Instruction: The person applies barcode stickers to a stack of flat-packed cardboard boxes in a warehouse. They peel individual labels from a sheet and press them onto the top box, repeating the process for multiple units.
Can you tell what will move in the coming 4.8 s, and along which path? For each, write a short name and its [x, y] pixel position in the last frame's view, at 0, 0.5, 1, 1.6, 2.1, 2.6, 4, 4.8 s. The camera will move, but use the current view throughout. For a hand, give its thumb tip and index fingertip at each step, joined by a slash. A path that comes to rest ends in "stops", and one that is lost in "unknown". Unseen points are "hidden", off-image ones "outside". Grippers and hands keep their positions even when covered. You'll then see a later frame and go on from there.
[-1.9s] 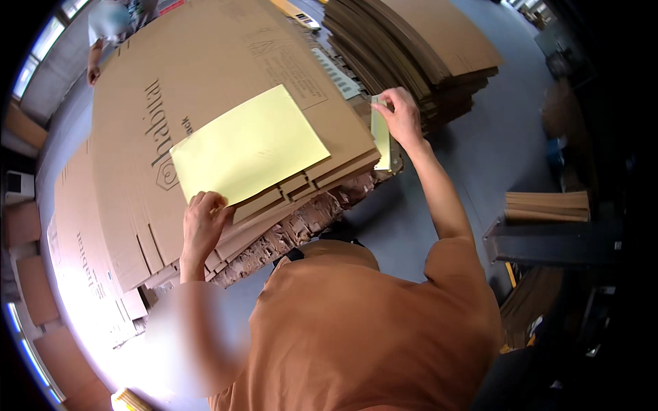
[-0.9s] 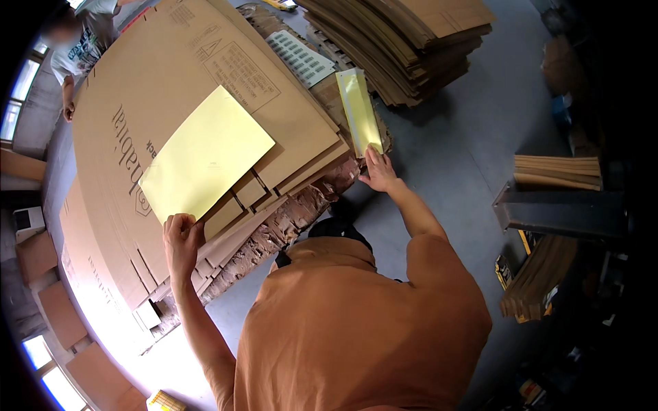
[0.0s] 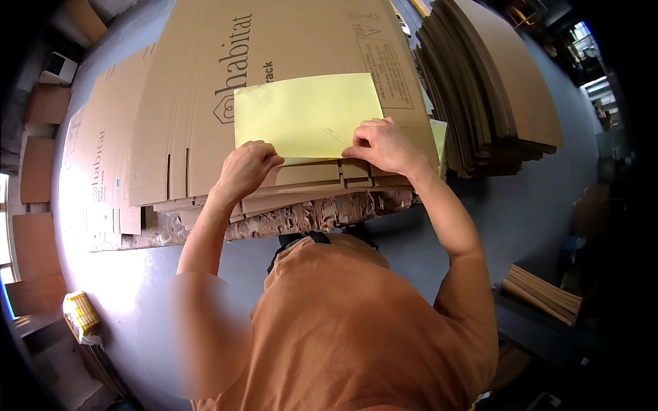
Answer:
barcode label sheet with yellow backing: [306, 116] [307, 119] [305, 114] [304, 109] [379, 195] [367, 219] [361, 185] [319, 204]
white barcode sticker: hidden hidden hidden hidden hidden hidden [348, 47] [280, 146]
left hand: [280, 159]/[273, 159] [277, 167]/[264, 167] [261, 161]/[253, 161] [251, 149]/[241, 151] [325, 175]/[336, 191] [347, 166]/[341, 184] [343, 130]/[334, 130] [299, 169]/[292, 163]
right hand: [350, 149]/[360, 148] [342, 155]/[354, 152] [354, 144]/[363, 142] [362, 136]/[369, 129] [389, 211]/[389, 201] [365, 177]/[366, 170] [345, 55]/[354, 30] [313, 131]/[327, 115]

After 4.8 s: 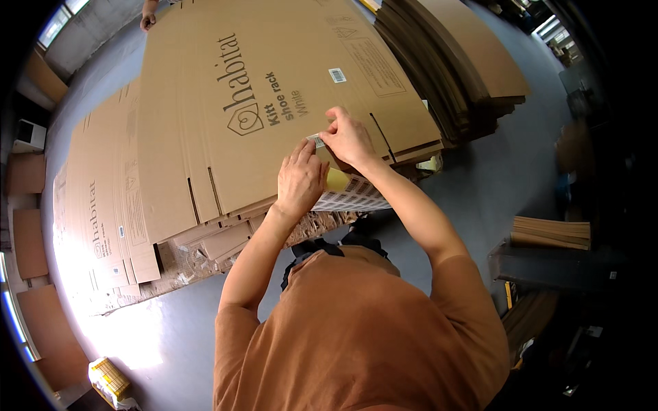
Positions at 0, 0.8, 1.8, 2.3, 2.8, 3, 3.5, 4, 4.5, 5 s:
barcode label sheet with yellow backing: [352, 192] [376, 176] [379, 159] [377, 165] [359, 190] [351, 190] [348, 189] [337, 183] [365, 179] [359, 161]
white barcode sticker: [317, 140] [110, 241] hidden hidden hidden hidden hidden hidden hidden hidden
white barcode sticker: hidden hidden [351, 77] [338, 103] [322, 138] [320, 137] [318, 143] [299, 149] hidden hidden
left hand: [325, 165]/[317, 161] [338, 143]/[332, 144] [353, 113]/[346, 111] [350, 115]/[344, 115] [334, 183]/[333, 177] [325, 173]/[322, 164] [323, 166]/[318, 160] [293, 170]/[284, 166] [353, 151]/[346, 155] [328, 133]/[319, 139]
right hand: [326, 129]/[335, 112] [375, 142]/[373, 134] [330, 73]/[330, 75] [337, 61]/[339, 45] [329, 129]/[335, 117] [328, 128]/[335, 118] [322, 134]/[328, 122] [381, 178]/[378, 163] [385, 159]/[382, 147] [379, 118]/[379, 116]

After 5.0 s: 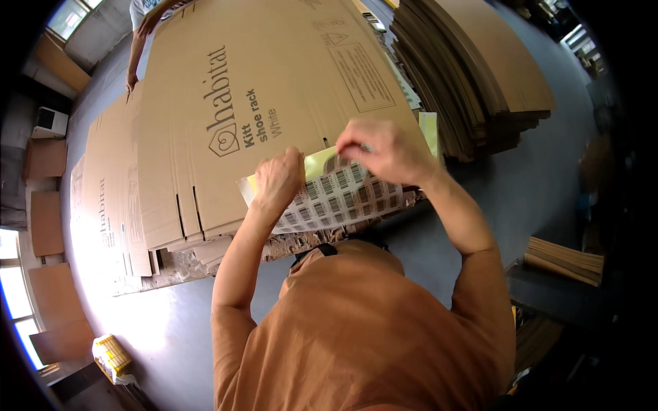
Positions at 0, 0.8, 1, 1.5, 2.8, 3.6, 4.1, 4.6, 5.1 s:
barcode label sheet with yellow backing: [327, 192] [349, 170] [339, 187] [312, 231] [318, 209] [316, 183] [316, 179] [295, 232] [289, 232]
white barcode sticker: hidden [344, 98] [324, 83] [294, 161] hidden hidden hidden hidden hidden
white barcode sticker: hidden hidden hidden hidden hidden [348, 94] [322, 120] [292, 152] [290, 155]
left hand: [303, 156]/[294, 162] [334, 120]/[324, 105] [331, 139]/[326, 127] [306, 195]/[291, 192] [313, 167]/[314, 166] [323, 126]/[321, 108] [326, 125]/[324, 109] [288, 185]/[283, 185] [290, 179]/[284, 160]
right hand: [344, 149]/[344, 147] [322, 91]/[325, 85] [319, 79]/[326, 57] [302, 151]/[308, 134] [346, 175]/[343, 163] [322, 87]/[325, 88] [325, 79]/[330, 58] [303, 144]/[309, 127] [299, 146]/[307, 130]

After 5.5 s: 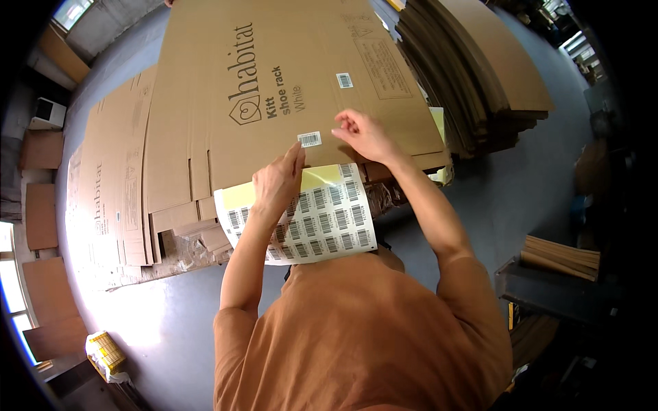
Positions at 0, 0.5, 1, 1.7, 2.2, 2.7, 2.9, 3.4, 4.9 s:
barcode label sheet with yellow backing: [301, 214] [299, 191] [319, 181] [321, 170] [324, 171] [337, 158] [338, 151] [354, 170] [348, 224]
left hand: [304, 157]/[299, 143] [339, 155]/[331, 158] [350, 144]/[337, 150] [356, 113]/[352, 97] [358, 109]/[349, 101] [282, 112]/[266, 98] [259, 139]/[245, 127] [289, 178]/[284, 155] [326, 193]/[320, 189]
right hand: [337, 135]/[340, 125] [362, 171]/[361, 158] [367, 149]/[366, 139] [342, 77]/[342, 80] [345, 73]/[352, 60] [376, 139]/[367, 109] [398, 132]/[396, 103] [417, 161]/[416, 141] [327, 150]/[333, 152]

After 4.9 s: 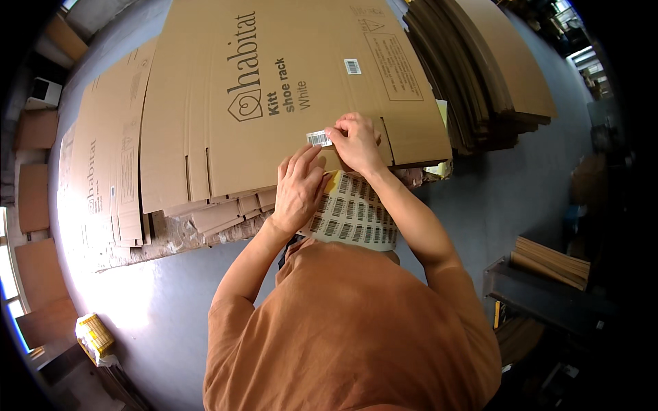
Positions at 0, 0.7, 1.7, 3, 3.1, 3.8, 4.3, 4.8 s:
barcode label sheet with yellow backing: [347, 211] [354, 205] [399, 178] [391, 192] [386, 207] [352, 208] [346, 203] [362, 190]
white barcode sticker: hidden hidden hidden [362, 76] [353, 95] [321, 134] stops
left hand: [326, 177]/[319, 172] [325, 167]/[320, 172] [344, 124]/[343, 142] [363, 135]/[356, 129] [351, 159]/[347, 152] [325, 164]/[318, 158] [315, 166]/[314, 164] [313, 153]/[302, 143]
right hand: [328, 132]/[334, 135] [358, 175]/[361, 157] [384, 137]/[386, 136] [358, 66]/[364, 57] [357, 86]/[362, 75] [329, 128]/[336, 129] [353, 141]/[360, 133] [389, 170]/[387, 161]

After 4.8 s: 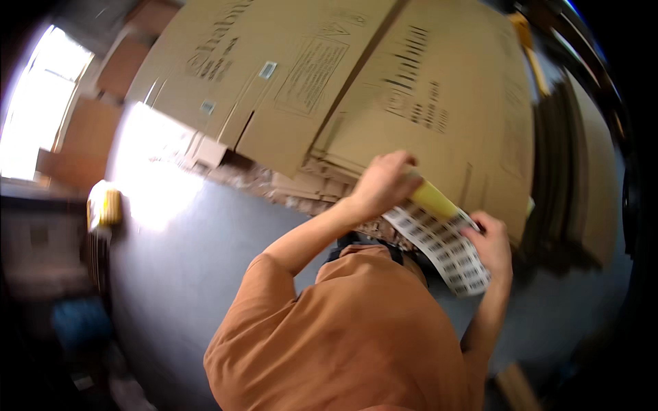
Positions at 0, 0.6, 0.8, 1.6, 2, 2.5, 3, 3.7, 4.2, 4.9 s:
barcode label sheet with yellow backing: [437, 234] [446, 221] [442, 217] [464, 198] [455, 208] [414, 227] [412, 226] [418, 214] [433, 223] [435, 221]
white barcode sticker: hidden hidden hidden [488, 143] [491, 128] [429, 163] [426, 163] [432, 165] stops
left hand: [418, 181]/[414, 168] [437, 191]/[447, 169] [435, 172]/[437, 160] [472, 156]/[472, 136] [464, 171]/[463, 155] [416, 188]/[411, 183] [425, 190]/[427, 165] [431, 168]/[428, 161] [453, 193]/[452, 189] [458, 189]/[451, 186]
right hand: [465, 230]/[467, 222] [469, 197]/[468, 190] [465, 195]/[461, 190] [476, 124]/[475, 125] [491, 118]/[508, 106] [442, 164]/[455, 152] [436, 159]/[450, 146] [448, 222]/[450, 207] [464, 223]/[468, 213] [472, 220]/[474, 217]

